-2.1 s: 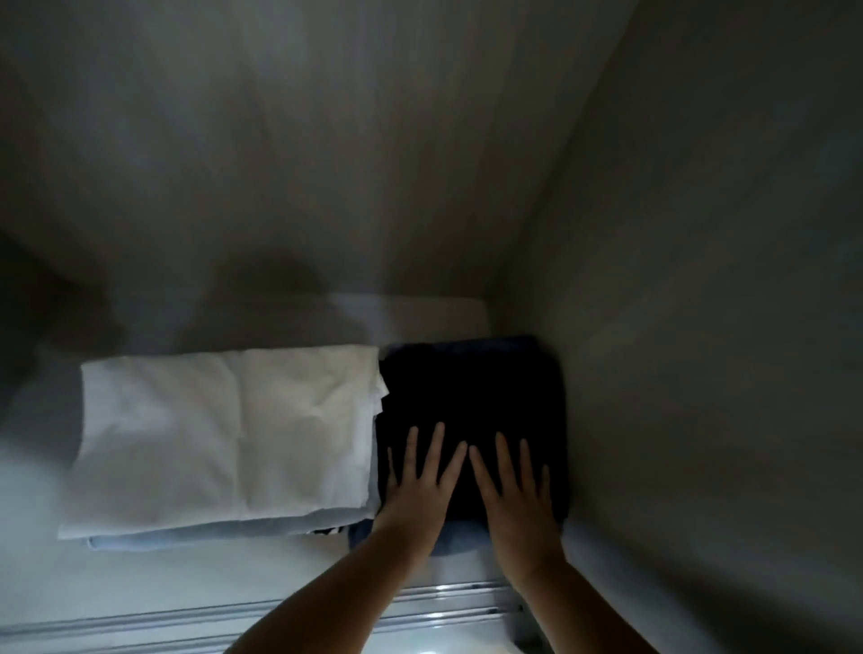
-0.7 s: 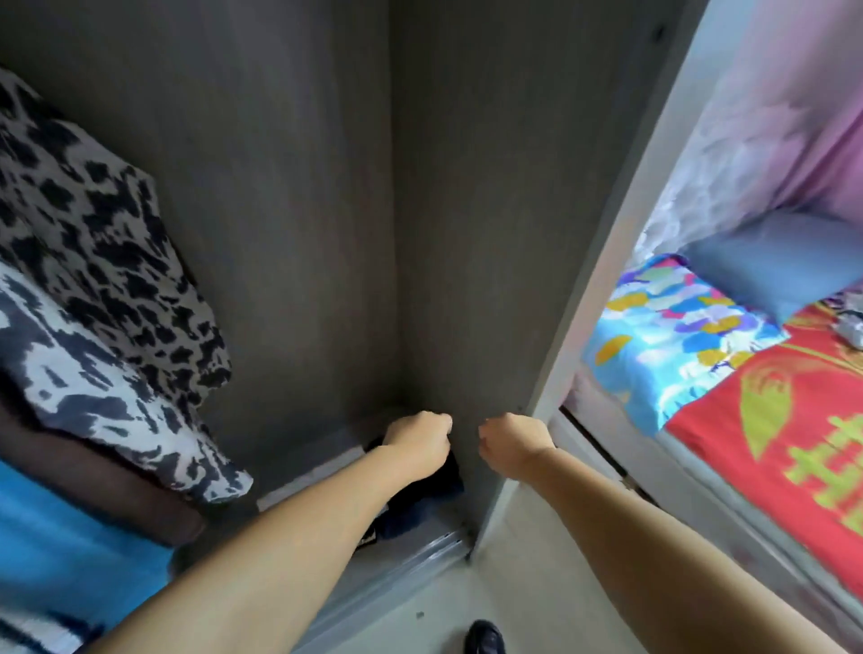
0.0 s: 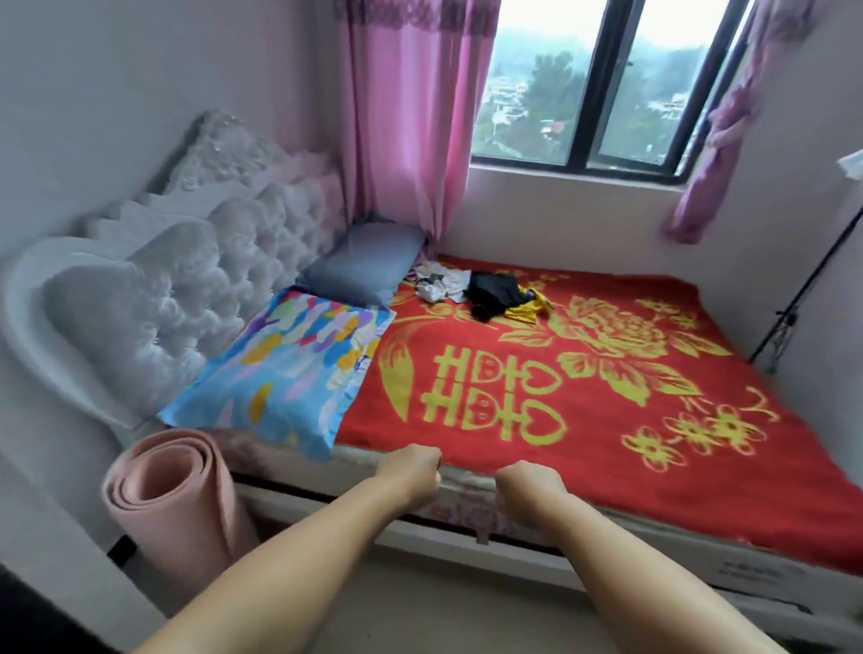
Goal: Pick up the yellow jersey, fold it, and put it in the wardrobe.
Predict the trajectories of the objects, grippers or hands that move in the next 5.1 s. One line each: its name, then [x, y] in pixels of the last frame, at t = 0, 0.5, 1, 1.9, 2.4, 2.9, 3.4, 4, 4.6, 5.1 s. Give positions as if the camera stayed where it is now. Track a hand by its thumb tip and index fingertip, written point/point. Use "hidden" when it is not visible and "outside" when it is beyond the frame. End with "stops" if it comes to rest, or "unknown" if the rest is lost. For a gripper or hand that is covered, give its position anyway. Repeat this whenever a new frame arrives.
yellow Lakers jersey: [529, 306] [529, 306] [529, 306] [529, 306] [533, 301] [531, 317] [535, 316] [562, 252] [565, 222] [574, 217]
left hand: [429, 465]/[431, 469] [487, 403]/[487, 412] [511, 351]/[509, 360] [521, 350]/[527, 345] [519, 314]/[519, 317] [520, 352]/[516, 354] [539, 328]/[534, 332] [511, 202]/[519, 204] [591, 181]/[576, 155] [580, 212]/[569, 203]
right hand: [510, 487]/[509, 493] [558, 427]/[562, 438] [565, 375]/[568, 385] [542, 365]/[543, 361] [542, 367]/[543, 358] [543, 362]/[543, 356] [537, 361]/[529, 355] [568, 196]/[563, 205] [593, 159]/[586, 162] [615, 150]/[613, 143]

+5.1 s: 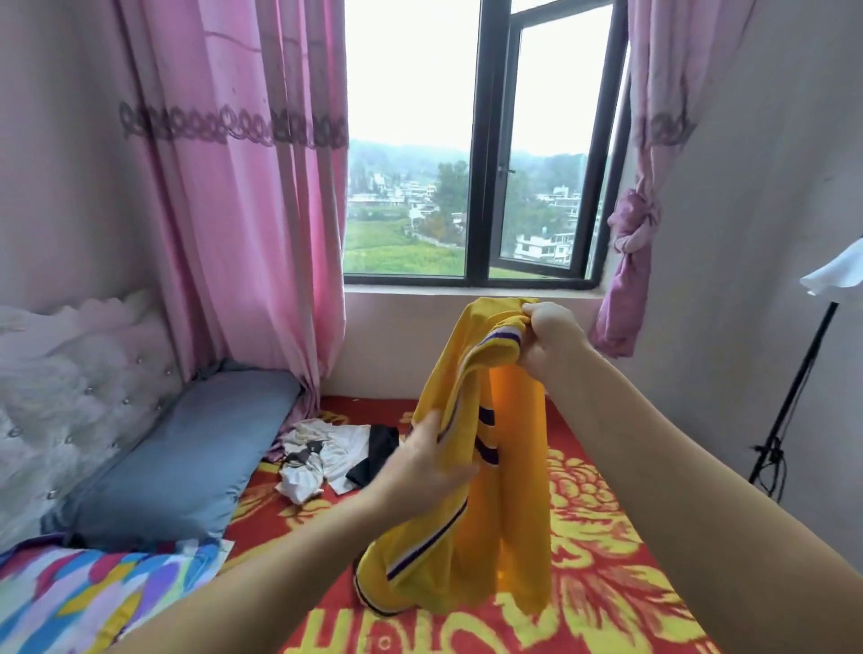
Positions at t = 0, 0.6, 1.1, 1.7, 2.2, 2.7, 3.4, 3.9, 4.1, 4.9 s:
yellow Lakers jersey: [465, 465] [418, 538] [424, 481] [456, 494] [439, 513] [442, 503] [448, 478] [491, 477] [497, 510] [435, 608]
left hand: [475, 456]/[454, 418] [466, 384]/[459, 394] [450, 391]/[445, 368] [396, 394]/[398, 411] [356, 317]/[350, 333] [369, 351]/[355, 352] [476, 311]/[489, 320] [477, 313]/[469, 308] [492, 358]/[479, 358] outside
right hand: [520, 319]/[513, 311] [453, 367]/[462, 319] [436, 318]/[433, 324] [462, 323]/[472, 337] [547, 356]/[546, 364] [531, 319]/[532, 344] [472, 352]/[457, 309] [548, 339]/[528, 339] [551, 384]/[551, 390] [419, 640]/[397, 635]

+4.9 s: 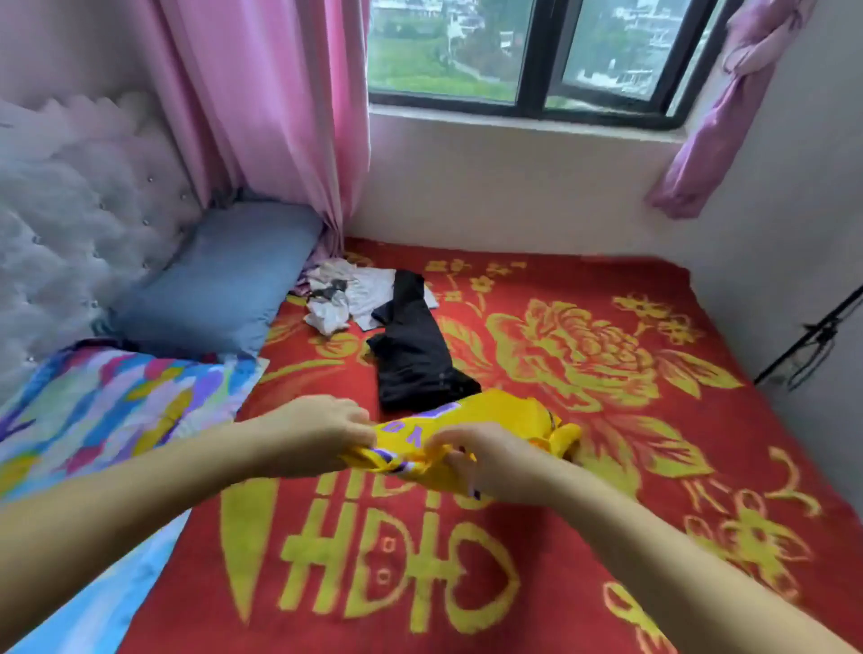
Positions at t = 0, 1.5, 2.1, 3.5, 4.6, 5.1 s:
yellow Lakers jersey: [472, 429] [448, 496] [451, 513] [452, 498] [471, 513] [462, 516]
left hand: [352, 463]/[352, 457] [447, 582]/[448, 592] [460, 613]/[453, 628] [344, 528]/[342, 534] [348, 552]/[378, 566] [412, 468]/[409, 479]
right hand: [448, 452]/[425, 446] [527, 402]/[525, 406] [569, 453]/[582, 452] [378, 588]/[376, 582] [422, 633]/[409, 588] [479, 540]/[486, 537]

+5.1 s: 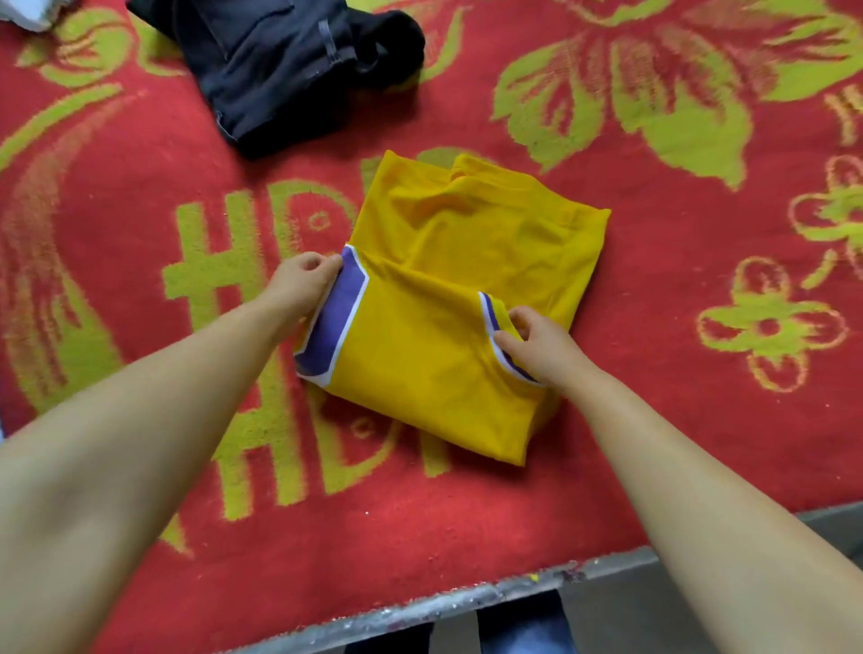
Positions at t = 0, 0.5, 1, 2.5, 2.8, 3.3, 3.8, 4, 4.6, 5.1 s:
yellow Lakers jersey: [456, 303] [454, 294] [459, 311] [425, 257] [61, 369] outside hidden hidden outside outside
left hand: [342, 258]/[345, 278] [379, 401]/[395, 347] [311, 374]/[371, 355] [315, 270]/[373, 200] outside unknown
right hand: [492, 330]/[501, 316] [460, 469]/[433, 388] [503, 430]/[451, 395] [518, 274]/[455, 203] [256, 340]/[86, 249] unknown

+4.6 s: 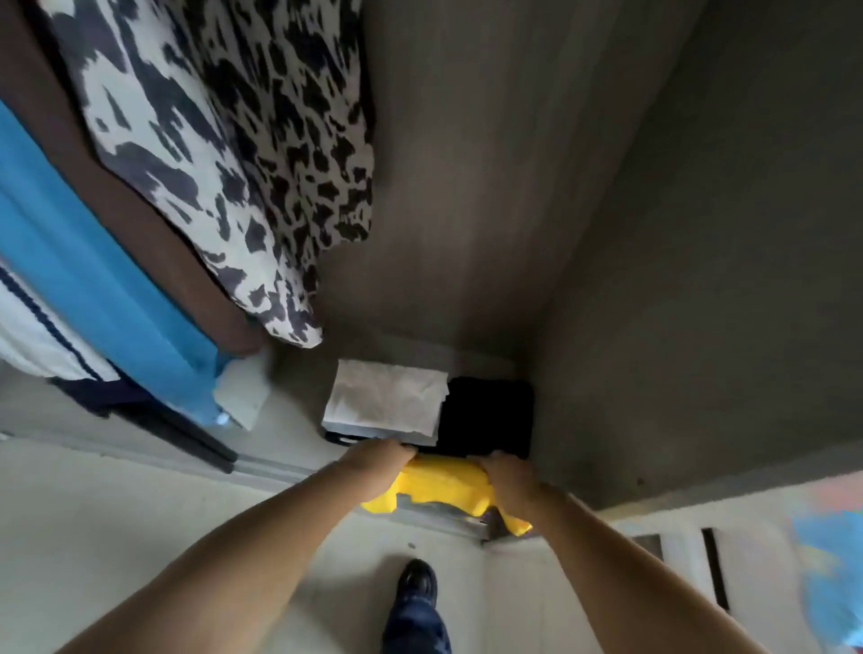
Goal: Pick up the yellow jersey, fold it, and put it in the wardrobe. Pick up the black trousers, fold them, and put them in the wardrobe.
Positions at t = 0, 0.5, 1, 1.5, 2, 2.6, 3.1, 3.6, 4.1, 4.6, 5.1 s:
yellow Lakers jersey: [442, 483] [491, 379] [484, 408] [483, 407] [483, 407] hidden hidden hidden hidden hidden hidden
left hand: [391, 457]/[413, 442] [463, 396]/[483, 384] [444, 446]/[466, 428] [430, 381]/[437, 385] outside/[593, 647] unknown
right hand: [487, 490]/[463, 452] [519, 405]/[518, 407] [503, 444]/[508, 436] [480, 398]/[486, 409] outside unknown

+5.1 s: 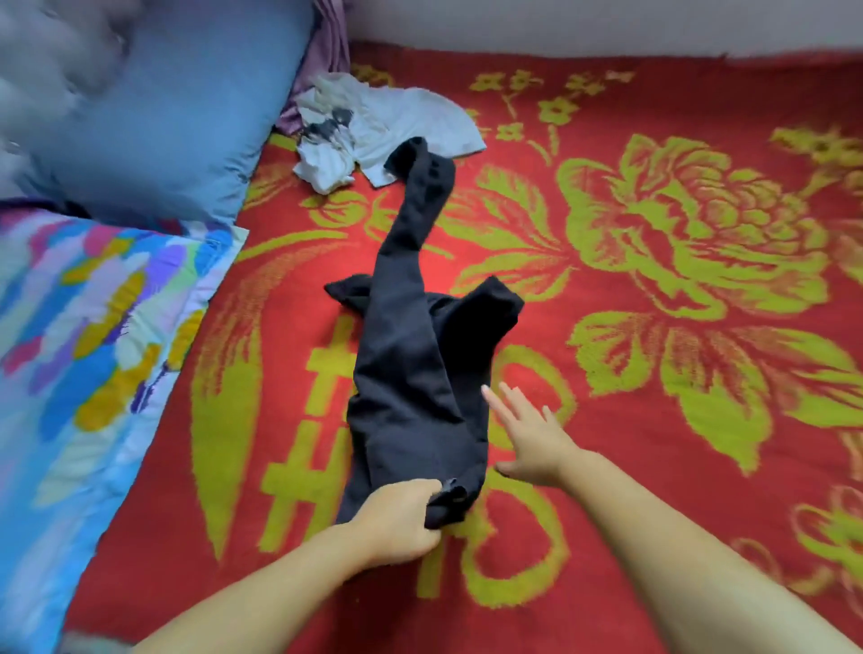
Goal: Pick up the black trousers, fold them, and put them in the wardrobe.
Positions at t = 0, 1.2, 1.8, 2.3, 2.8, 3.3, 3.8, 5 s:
black trousers: [418, 371] [693, 150] outside [532, 370] outside [331, 469] [342, 466] [493, 510]

